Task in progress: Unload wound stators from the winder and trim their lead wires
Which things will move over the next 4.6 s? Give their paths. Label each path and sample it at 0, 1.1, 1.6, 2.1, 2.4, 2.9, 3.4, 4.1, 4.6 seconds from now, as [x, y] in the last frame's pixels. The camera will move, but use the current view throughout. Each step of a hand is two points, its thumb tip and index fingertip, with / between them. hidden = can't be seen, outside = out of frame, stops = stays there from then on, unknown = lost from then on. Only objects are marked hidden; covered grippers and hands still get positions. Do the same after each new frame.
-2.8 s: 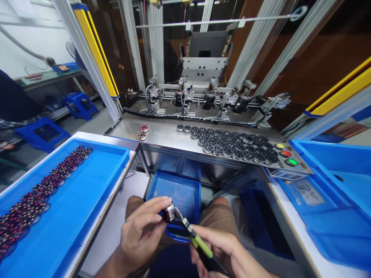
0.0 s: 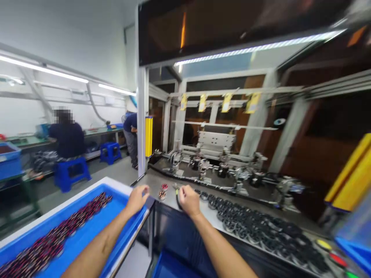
copper-wire wound stator: [162, 195] [157, 247] outside outside [185, 267] outside outside outside outside
left hand: [149, 190]/[148, 189] [158, 253]/[147, 229] outside/[181, 261] outside/[191, 258] outside/[177, 240] outside/[186, 244] outside/[195, 259] outside/[208, 277] outside
right hand: [179, 187]/[180, 191] [177, 232]/[177, 243] outside outside outside outside outside outside outside

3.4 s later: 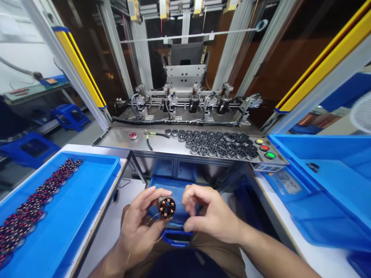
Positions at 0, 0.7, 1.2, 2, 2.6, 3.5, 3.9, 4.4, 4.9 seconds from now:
copper-wire wound stator: [166, 207] [167, 208] [167, 214] [164, 214] [165, 218] [172, 231] [171, 222] [170, 216] [175, 206]
left hand: [166, 217]/[153, 188] [174, 215]/[169, 194] [171, 217]/[167, 202] [171, 220]/[165, 200] [170, 224]/[172, 205] [180, 251]/[182, 223] [181, 243]/[175, 208] [181, 228]/[165, 207] [167, 216]/[179, 199]
right hand: [179, 230]/[187, 212] [178, 211]/[184, 215] [181, 202]/[182, 206] [176, 211]/[180, 219] [182, 216]/[178, 215] [177, 267]/[176, 256] [185, 232]/[180, 236] [183, 212]/[179, 223] [189, 203]/[184, 213]

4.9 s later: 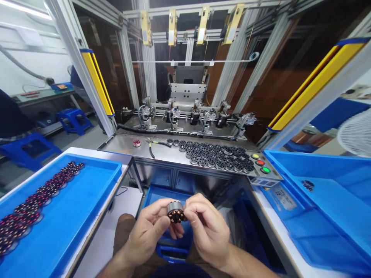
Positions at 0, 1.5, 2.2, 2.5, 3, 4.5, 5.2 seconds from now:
copper-wire wound stator: [176, 212] [179, 224] [181, 229] [182, 220] [179, 220] [176, 223] [174, 224]
left hand: [169, 219]/[180, 205] [181, 233]/[177, 209] [170, 210]/[186, 218] [179, 227]/[184, 210] [181, 234]/[178, 209] [171, 244]/[160, 203] [157, 205]/[172, 203]
right hand: [189, 207]/[184, 216] [185, 208]/[185, 225] [192, 223]/[187, 228] [195, 232]/[194, 231] [189, 229]/[185, 223] [181, 210]/[184, 220] [184, 213]/[183, 223]

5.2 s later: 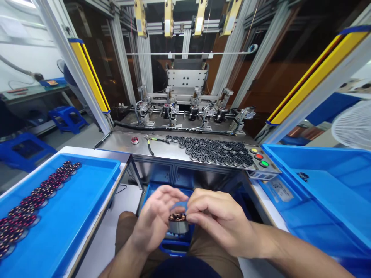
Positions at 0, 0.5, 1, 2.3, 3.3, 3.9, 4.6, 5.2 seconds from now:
copper-wire wound stator: [179, 223] [174, 214] [179, 208] [172, 204] [180, 210] [177, 210] [175, 214] [170, 217]
left hand: [160, 204]/[175, 202] [161, 216]/[163, 194] [175, 210]/[181, 202] [174, 218]/[169, 206] [182, 222]/[181, 198] [179, 216]/[178, 199] [176, 222]/[177, 208] [174, 226]/[172, 209]
right hand: [189, 213]/[188, 222] [189, 203]/[190, 215] [190, 200]/[191, 211] [193, 197]/[179, 211] [189, 218]/[183, 215] [193, 200]/[197, 215] [188, 225]/[190, 213] [179, 217]/[185, 225]

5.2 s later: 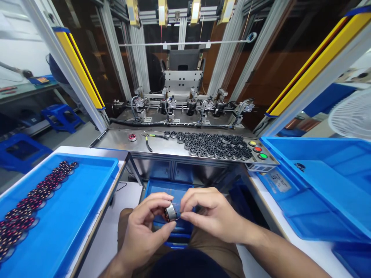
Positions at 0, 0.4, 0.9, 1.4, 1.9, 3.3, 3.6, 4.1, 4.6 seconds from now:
green-handled wire cutters: [150, 138] [150, 138] [146, 140] [154, 134] [178, 231] [177, 231] [178, 231] [178, 230] [181, 218]
copper-wire wound stator: [170, 213] [141, 208] [118, 214] [125, 211] [146, 205] [156, 213] [157, 215] stops
left hand: [174, 222]/[171, 205] [145, 215]/[138, 200] [124, 219]/[114, 204] [130, 218]/[126, 201] [149, 212]/[142, 195] [153, 216]/[155, 208] [155, 221]/[157, 211] [156, 224]/[157, 215] [157, 226]/[158, 215]
right hand: [178, 213]/[185, 220] [160, 154]/[162, 151] [144, 145]/[149, 138] [148, 130]/[149, 136] [179, 246]/[167, 215] [183, 239]/[168, 212] [186, 238]/[170, 213] [185, 240]/[168, 210] [185, 231]/[171, 204]

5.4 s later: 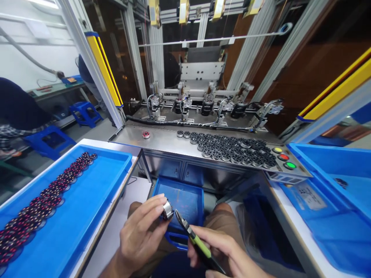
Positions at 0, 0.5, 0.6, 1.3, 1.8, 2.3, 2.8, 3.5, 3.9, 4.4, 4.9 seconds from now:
green-handled wire cutters: [194, 238] [191, 236] [191, 236] [199, 220] [202, 219] [198, 211] [167, 135] [162, 139] [159, 137] stops
copper-wire wound stator: [167, 210] [166, 213] [166, 212] [163, 210] [148, 207] [148, 202] [69, 202] hidden hidden hidden hidden
left hand: [165, 217]/[165, 206] [164, 220]/[161, 207] [164, 220]/[161, 207] [161, 216]/[164, 208] [139, 213]/[142, 182] [143, 211]/[143, 184] [76, 198]/[69, 193] [94, 186]/[89, 182] [93, 173]/[91, 167] [145, 129]/[145, 127] [148, 128]/[147, 124]
right hand: [208, 272]/[190, 224] [199, 270]/[184, 224] [197, 269]/[181, 226] [198, 238]/[188, 207] [202, 234]/[192, 208] [198, 228]/[190, 205] [170, 142]/[169, 132] [162, 141]/[164, 138] [162, 140]/[165, 138] [158, 138]/[161, 135] [156, 136]/[158, 134]

